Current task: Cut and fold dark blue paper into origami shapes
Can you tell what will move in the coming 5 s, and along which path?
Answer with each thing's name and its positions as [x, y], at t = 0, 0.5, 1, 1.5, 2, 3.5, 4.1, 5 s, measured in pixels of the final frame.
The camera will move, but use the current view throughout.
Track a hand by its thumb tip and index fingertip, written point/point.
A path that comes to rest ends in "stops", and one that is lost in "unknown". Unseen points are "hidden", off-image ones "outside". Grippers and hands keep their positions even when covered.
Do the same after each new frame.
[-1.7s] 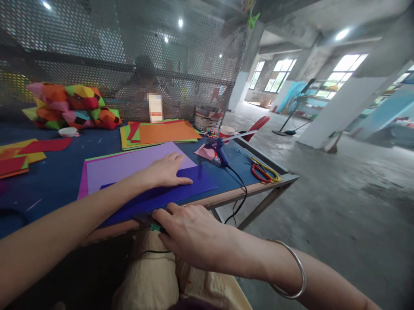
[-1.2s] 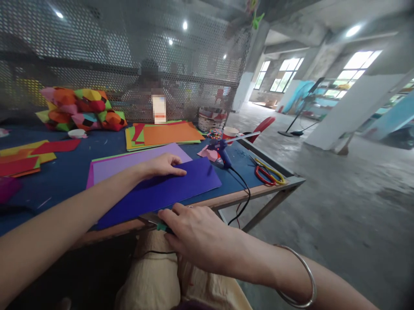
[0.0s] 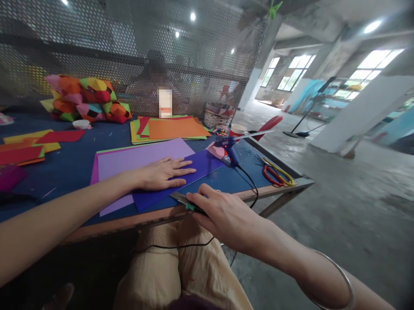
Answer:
green and black utility knife: [194, 208] [192, 209] [190, 215] [187, 214] [181, 216] [163, 226] [241, 193] [258, 168]
dark blue paper piece: [176, 182] [175, 181] [176, 183] [176, 182] hidden [175, 182] [175, 179] [151, 181]
right hand: [193, 213]/[187, 204] [194, 216]/[185, 208] [191, 221]/[185, 212] [187, 221]/[182, 211] [182, 223]/[178, 213] [165, 234]/[162, 221] [235, 196]/[230, 185] [257, 169]/[256, 164]

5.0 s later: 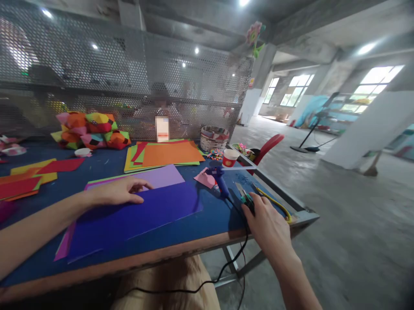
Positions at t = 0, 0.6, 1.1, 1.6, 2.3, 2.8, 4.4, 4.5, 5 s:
green and black utility knife: [248, 202] [249, 213] stops
dark blue paper piece: [135, 215] [135, 207] [135, 211] [139, 215] [109, 238] [125, 241] stops
dark blue paper piece: hidden hidden hidden hidden [149, 202] [149, 201] [155, 197] stops
left hand: [144, 200]/[153, 192] [135, 191]/[144, 188] [135, 192]/[145, 190] [154, 242]/[163, 192] [111, 266]/[152, 229] [125, 268]/[164, 241] unknown
right hand: [247, 203]/[247, 196] [192, 210]/[191, 192] [186, 204]/[180, 192] [184, 198]/[184, 197] [173, 249]/[170, 220] [194, 236]/[175, 211] [177, 248]/[165, 249] stops

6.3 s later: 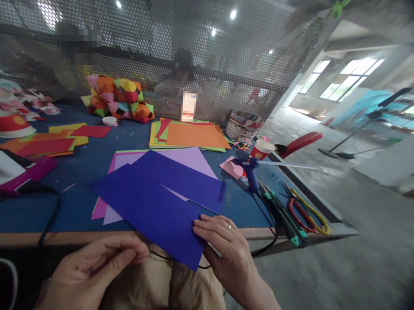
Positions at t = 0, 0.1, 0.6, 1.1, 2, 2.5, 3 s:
left hand: [135, 250]/[128, 242] [136, 246]/[131, 237] [144, 240]/[137, 236] [144, 243]/[126, 243] [144, 250]/[130, 243] [129, 247]/[120, 269] [165, 254]/[176, 239]

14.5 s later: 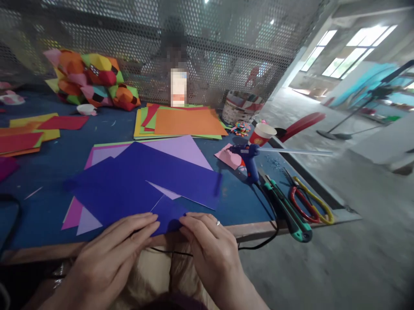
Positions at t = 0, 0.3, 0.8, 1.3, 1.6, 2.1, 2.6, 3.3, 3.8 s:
left hand: [138, 237]/[161, 227] [139, 229]/[160, 220] [183, 262]/[178, 230] [187, 268]/[176, 228] [176, 264]/[171, 229] [163, 257]/[166, 230] [134, 266]/[136, 235] [193, 281]/[184, 229] [147, 264]/[150, 232]
right hand: [189, 226]/[177, 222] [188, 225]/[176, 220] [189, 228]/[176, 223] [185, 234]/[175, 233] [185, 230]/[176, 230] [185, 230]/[174, 232] [185, 232]/[173, 235] [185, 234]/[174, 241] [185, 230]/[173, 233]

